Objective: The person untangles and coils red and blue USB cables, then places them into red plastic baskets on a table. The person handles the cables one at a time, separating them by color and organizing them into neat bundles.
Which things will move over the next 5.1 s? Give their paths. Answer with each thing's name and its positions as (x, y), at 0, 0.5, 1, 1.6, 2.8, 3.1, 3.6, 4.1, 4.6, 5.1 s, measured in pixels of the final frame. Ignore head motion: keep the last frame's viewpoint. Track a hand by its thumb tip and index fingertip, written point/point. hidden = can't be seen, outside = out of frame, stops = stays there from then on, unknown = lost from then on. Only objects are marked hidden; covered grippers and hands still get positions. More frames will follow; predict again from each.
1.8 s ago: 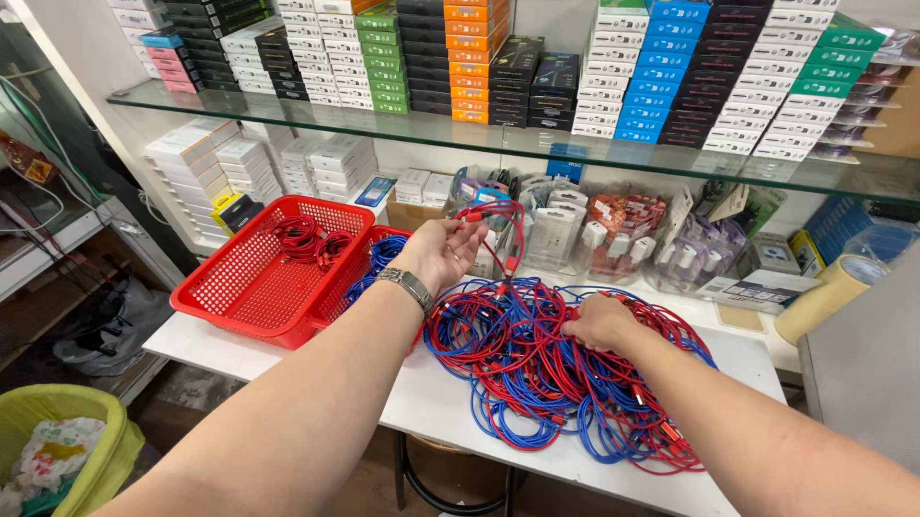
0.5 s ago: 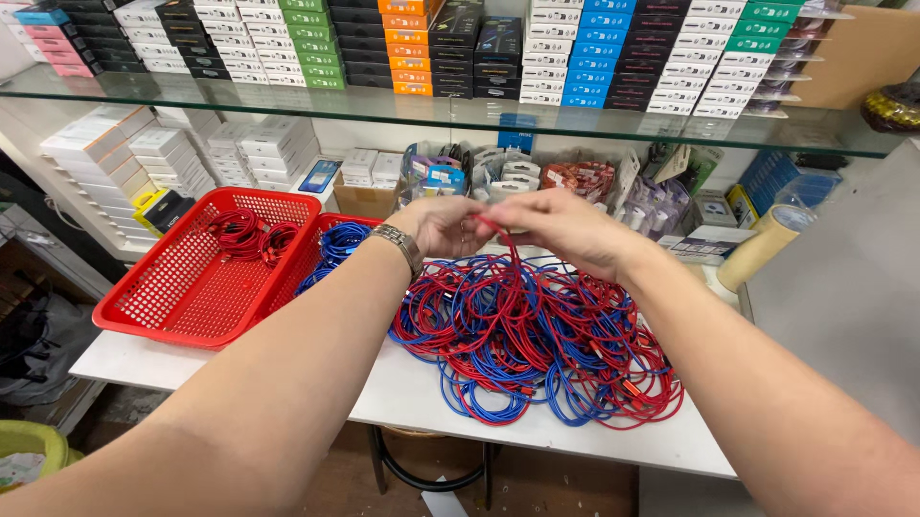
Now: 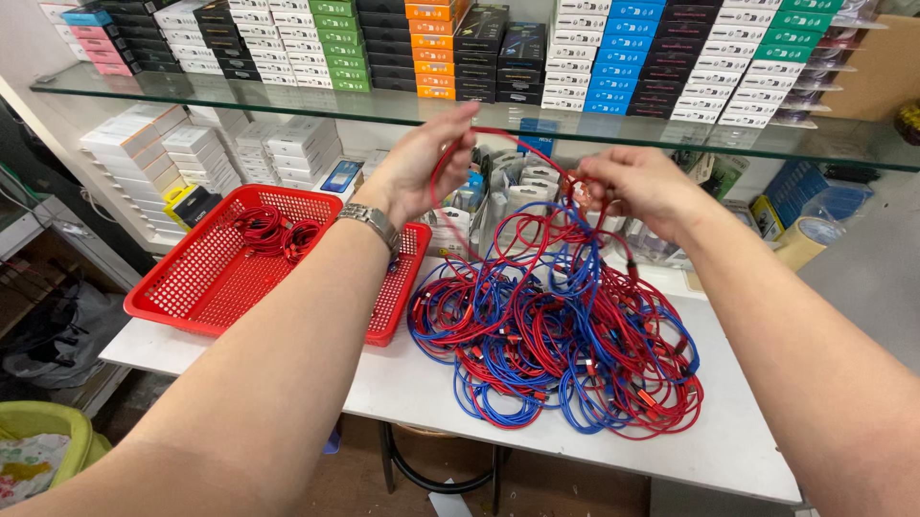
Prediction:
red USB cable: (503, 141) (567, 176) (653, 230) (565, 224) (640, 179) (615, 170) (559, 214) (563, 207) (577, 214) (540, 165)
left hand: (468, 128)/(479, 114) (545, 249)/(533, 249) (500, 244)/(477, 260) (588, 189)/(591, 203) (583, 244)/(573, 244) (552, 210)/(545, 223) (548, 210)/(540, 227) (560, 186)/(546, 191) (530, 205)/(522, 225) (502, 181)/(504, 212)
right hand: (588, 174)/(583, 183) (604, 105)/(596, 98) (697, 162)/(688, 146) (578, 240)/(580, 230) (710, 116)/(703, 103) (714, 230)/(728, 225) (592, 219)/(594, 224) (583, 205)/(575, 211) (648, 229)/(642, 241) (627, 151)/(609, 160)

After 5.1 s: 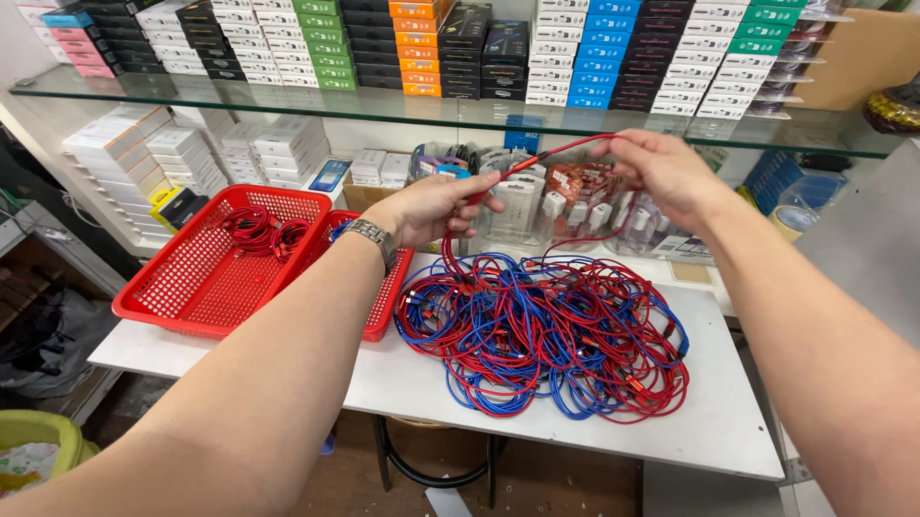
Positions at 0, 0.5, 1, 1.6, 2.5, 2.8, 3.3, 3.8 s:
red USB cable: (529, 161) (458, 172) (524, 205) (491, 220) (481, 214) (428, 228) (404, 190) (402, 200)
left hand: (492, 177)/(495, 208) (421, 107)/(430, 111) (514, 202)/(518, 233) (399, 157)/(410, 156) (456, 188)/(459, 201) (410, 179)/(422, 188) (386, 145)/(407, 160) (423, 176)/(431, 186)
right hand: (613, 146)/(596, 155) (497, 266)/(491, 268) (570, 184)/(564, 190) (585, 222)/(576, 238) (541, 268)/(529, 251) (553, 261)/(549, 290) (480, 232)/(471, 246) (423, 291)/(403, 314)

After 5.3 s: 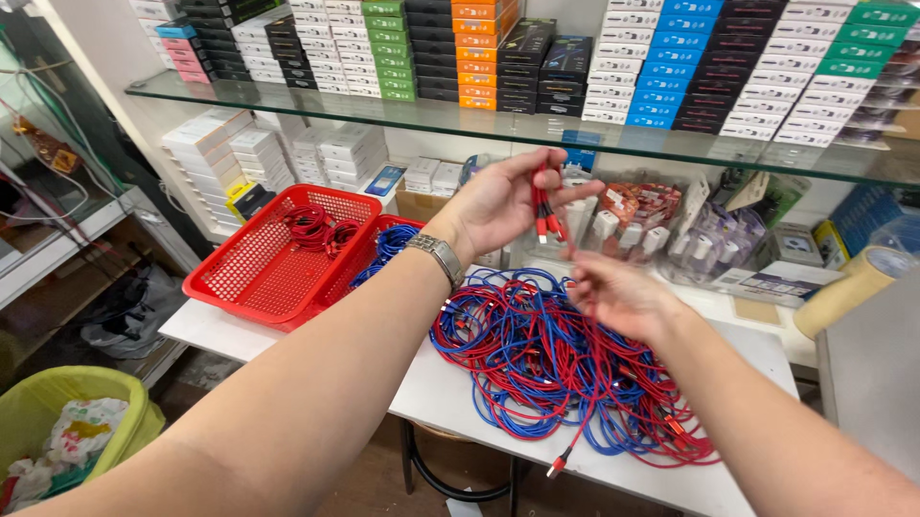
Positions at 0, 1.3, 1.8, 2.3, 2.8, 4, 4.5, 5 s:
red USB cable: (545, 204) (563, 201) (584, 230) (594, 243) (533, 241) (348, 246) (346, 235) (346, 235)
left hand: (542, 148)/(562, 161) (568, 165)/(577, 172) (603, 194)/(604, 223) (603, 216)/(600, 214) (543, 218)/(540, 205) (333, 233)/(335, 235) (361, 193)/(360, 192) (504, 223)/(506, 225)
right hand: (577, 253)/(566, 259) (569, 239)/(562, 245) (608, 214)/(612, 209) (607, 224)/(608, 223) (563, 227)/(549, 235) (361, 221)/(367, 219) (368, 204)/(376, 199) (542, 261)/(539, 259)

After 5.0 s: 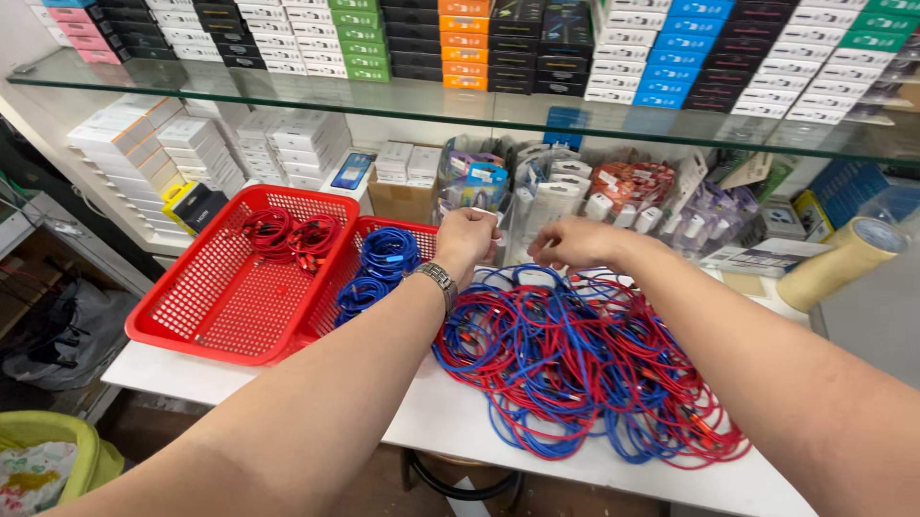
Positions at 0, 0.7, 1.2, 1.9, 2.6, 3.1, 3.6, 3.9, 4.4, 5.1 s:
blue USB cable: hidden (567, 304) (606, 271) (571, 246) (581, 195) (589, 160) (618, 211) (575, 201) (553, 202) (619, 225)
red USB cable: hidden (604, 228) (620, 245) (650, 232) (670, 272) hidden hidden hidden hidden hidden
left hand: (494, 221)/(496, 221) (573, 297)/(564, 301) (587, 235)/(598, 247) (523, 201)/(525, 203) (558, 155)/(566, 175) (530, 195)/(520, 212) (635, 270)/(615, 278) (571, 220)/(579, 232) (481, 253)/(490, 258) (606, 231)/(611, 243)
right hand: (539, 260)/(533, 256) (622, 231)/(622, 239) (641, 258)/(631, 274) (752, 208)/(732, 214) (685, 291)/(681, 260) (696, 146)/(677, 177) (664, 145)/(655, 141) (586, 287)/(582, 280) (713, 98)/(691, 103) (646, 301)/(629, 268)

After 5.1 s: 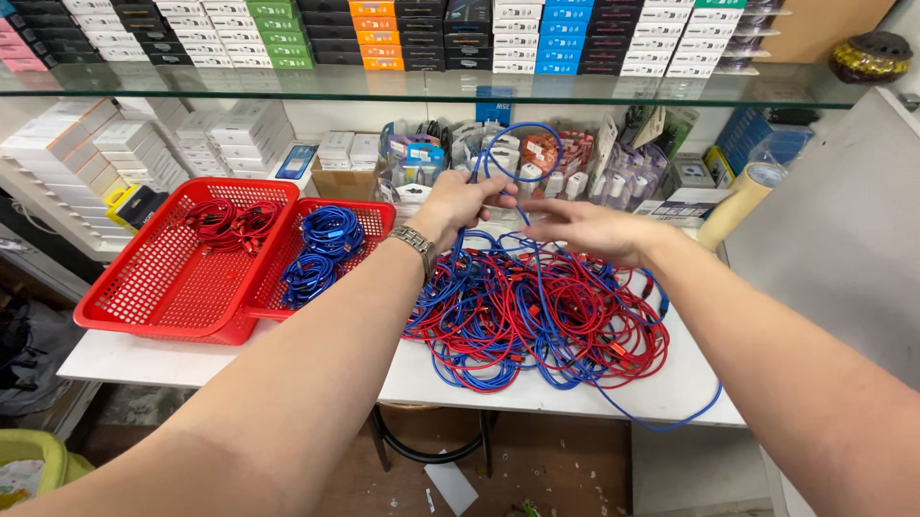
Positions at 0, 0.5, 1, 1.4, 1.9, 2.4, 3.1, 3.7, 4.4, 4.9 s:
blue USB cable: (510, 172) (505, 171) (529, 152) (521, 150) (474, 175) (498, 149) (537, 161) (495, 211) (492, 238) (534, 202)
left hand: (500, 179)/(508, 190) (418, 151)/(432, 155) (496, 160)/(501, 181) (502, 142)/(511, 166) (437, 101)/(450, 97) (446, 116)/(466, 122) (520, 174)/(527, 205) (493, 179)/(493, 189) (496, 204)/(501, 214) (516, 151)/(538, 162)
right hand: (534, 234)/(527, 212) (643, 256)/(638, 256) (571, 152)/(559, 171) (540, 169)/(528, 170) (500, 243)/(484, 254) (560, 210)/(555, 217) (602, 119)/(590, 135) (517, 215)/(510, 236) (506, 273)/(490, 293) (544, 244)/(530, 253)

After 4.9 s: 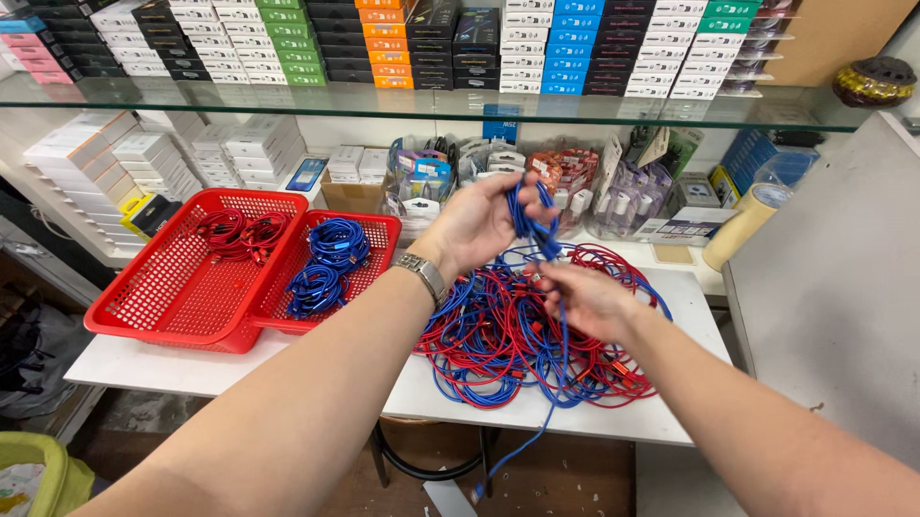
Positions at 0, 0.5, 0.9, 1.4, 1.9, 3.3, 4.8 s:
blue USB cable: (533, 223) (510, 257) (492, 210) (508, 233) (515, 208) (514, 221) (365, 262)
left hand: (516, 173)/(537, 185) (510, 218)/(516, 249) (502, 175)/(505, 184) (493, 196)/(493, 213) (491, 189)/(497, 201) (511, 207)/(516, 204) (350, 259)/(345, 252)
right hand: (543, 264)/(529, 272) (558, 227)/(553, 238) (490, 281)/(473, 292) (528, 211)/(511, 214) (555, 205)/(541, 196) (517, 214)/(512, 204) (379, 256)/(382, 254)

